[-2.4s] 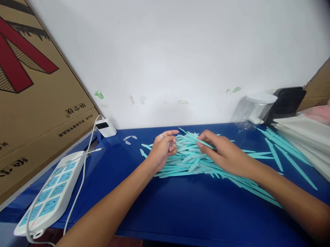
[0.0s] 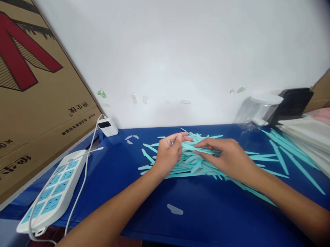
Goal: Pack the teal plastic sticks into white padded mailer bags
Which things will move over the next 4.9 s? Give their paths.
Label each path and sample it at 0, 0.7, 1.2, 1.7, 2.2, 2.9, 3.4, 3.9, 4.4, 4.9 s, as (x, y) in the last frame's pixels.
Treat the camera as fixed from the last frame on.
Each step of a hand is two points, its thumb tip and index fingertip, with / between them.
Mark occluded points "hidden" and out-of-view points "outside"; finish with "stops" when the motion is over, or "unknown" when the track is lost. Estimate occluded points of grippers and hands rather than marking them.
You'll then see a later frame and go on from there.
small bunch of teal sticks: (200, 150) (205, 145) (218, 131) (219, 129) (209, 133) (201, 144) (206, 147) (220, 134) hidden hidden
handful of clear plastic caps: (173, 143) (176, 146) (169, 143) (182, 165) (175, 185) (171, 147) (171, 146) (171, 147) (171, 149) (169, 150)
clear plastic cap: (175, 209) (175, 209) (175, 209) (175, 209) (184, 191) hidden hidden hidden hidden hidden
left hand: (186, 134)/(188, 134) (191, 139)/(195, 138) (173, 127)/(177, 133) (203, 172)/(176, 174) (189, 198)/(181, 195) (178, 131)/(186, 133) (186, 140)/(192, 138) (176, 135)/(181, 136) (179, 140)/(182, 141) (173, 131)/(184, 142)
right hand: (197, 152)/(194, 149) (198, 149)/(198, 151) (210, 132)/(205, 137) (213, 129)/(209, 136) (207, 137)/(211, 140) (200, 147)/(208, 161) (199, 148)/(208, 164) (210, 133)/(203, 137) (208, 137)/(198, 129) (203, 142)/(196, 144)

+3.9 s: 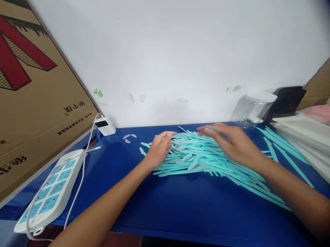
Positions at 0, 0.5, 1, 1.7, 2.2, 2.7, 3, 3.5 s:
small bunch of teal sticks: (216, 132) hidden hidden (190, 145) (187, 148) (187, 148) (187, 142) (187, 145)
left hand: (173, 134)/(178, 135) (175, 139)/(179, 140) (170, 130)/(181, 140) (171, 132)/(178, 139) (171, 131)/(179, 138) (174, 133)/(182, 137) (176, 133)/(182, 138) (180, 140)/(187, 149)
right hand: (206, 132)/(199, 136) (204, 135)/(195, 128) (199, 141)/(193, 143) (195, 148)/(185, 142) (191, 152)/(185, 149) (189, 152)/(183, 148) (192, 146)/(188, 144) (192, 147)/(189, 148)

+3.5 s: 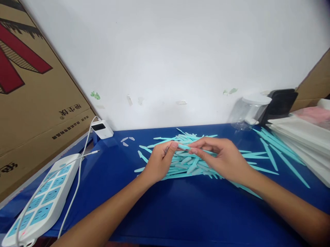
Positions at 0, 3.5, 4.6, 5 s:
large bunch of teal sticks: (278, 148) (294, 93) (216, 127) (215, 128)
handful of clear plastic caps: hidden (171, 152) (174, 159) (173, 157)
left hand: (179, 142)/(186, 151) (188, 150)/(185, 160) (195, 154)/(192, 160) (179, 152)/(184, 150)
right hand: (192, 150)/(188, 150) (271, 101)/(271, 109) (200, 134)/(201, 140) (204, 131)/(207, 145)

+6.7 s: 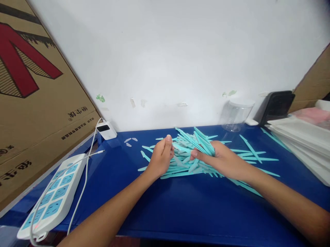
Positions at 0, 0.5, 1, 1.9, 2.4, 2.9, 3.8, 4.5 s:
large bunch of teal sticks: (203, 144) (205, 144) (211, 138) (208, 136) (209, 138) stops
clear plastic cap: hidden (163, 178) (163, 178) (173, 143) (173, 138) (173, 137) hidden hidden
left hand: (171, 135)/(172, 151) (175, 139)/(172, 157) (176, 148)/(164, 157) (177, 141)/(174, 146) (172, 134)/(174, 140) (171, 136)/(172, 139) (175, 139)/(176, 145) (181, 144)/(180, 151)
right hand: (191, 155)/(195, 162) (193, 156)/(198, 161) (201, 144)/(214, 149) (201, 144)/(210, 150) (201, 145)/(208, 155) (201, 145)/(201, 135) (203, 145)/(201, 142) (202, 147)/(202, 146)

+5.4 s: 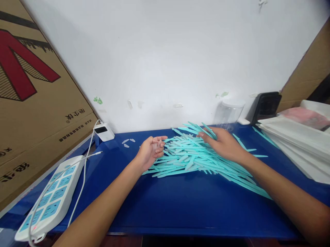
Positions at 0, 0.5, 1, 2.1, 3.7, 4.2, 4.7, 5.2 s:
large bunch of teal sticks: (202, 131) (199, 134) (200, 141) (201, 138) (203, 133) (207, 133) (207, 137) (207, 140)
clear plastic cap: hidden hidden hidden hidden (152, 204) (176, 138) (173, 141) (176, 143)
left hand: (161, 141)/(167, 138) (170, 137)/(168, 138) (166, 132)/(163, 143) (169, 135)/(166, 142) (155, 211)/(149, 205) (176, 136)/(176, 147) (175, 140)/(174, 144) (178, 143)/(177, 149)
right hand: (200, 133)/(198, 138) (198, 137)/(197, 141) (194, 145)/(199, 152) (196, 140)/(202, 149) (198, 135)/(198, 140) (198, 134)/(197, 141) (197, 143)/(194, 143) (195, 146)/(193, 146)

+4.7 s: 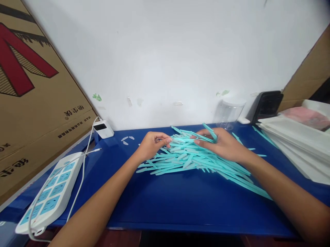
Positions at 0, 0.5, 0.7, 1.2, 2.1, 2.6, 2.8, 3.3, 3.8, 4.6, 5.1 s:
large bunch of teal sticks: (206, 136) (205, 139) (204, 139) (207, 130) (205, 133) (203, 137) (203, 139) (202, 139) (200, 142) (200, 142) (195, 149)
left hand: (173, 139)/(173, 143) (177, 142)/(176, 148) (180, 142)/(179, 151) (160, 138)/(165, 134) (169, 142)/(172, 134) (168, 135)/(167, 129) (169, 135)/(167, 130) (170, 137)/(170, 135) (173, 137)/(175, 136) (177, 141)/(178, 139) (181, 147)/(184, 138)
right hand: (195, 142)/(193, 142) (193, 145)/(191, 145) (192, 145)/(193, 147) (203, 132)/(202, 137) (199, 134)/(207, 142) (196, 139)/(198, 145) (195, 139)/(191, 145) (195, 140)/(200, 148) (196, 145)/(190, 142) (197, 144)/(189, 145) (194, 149)/(183, 149)

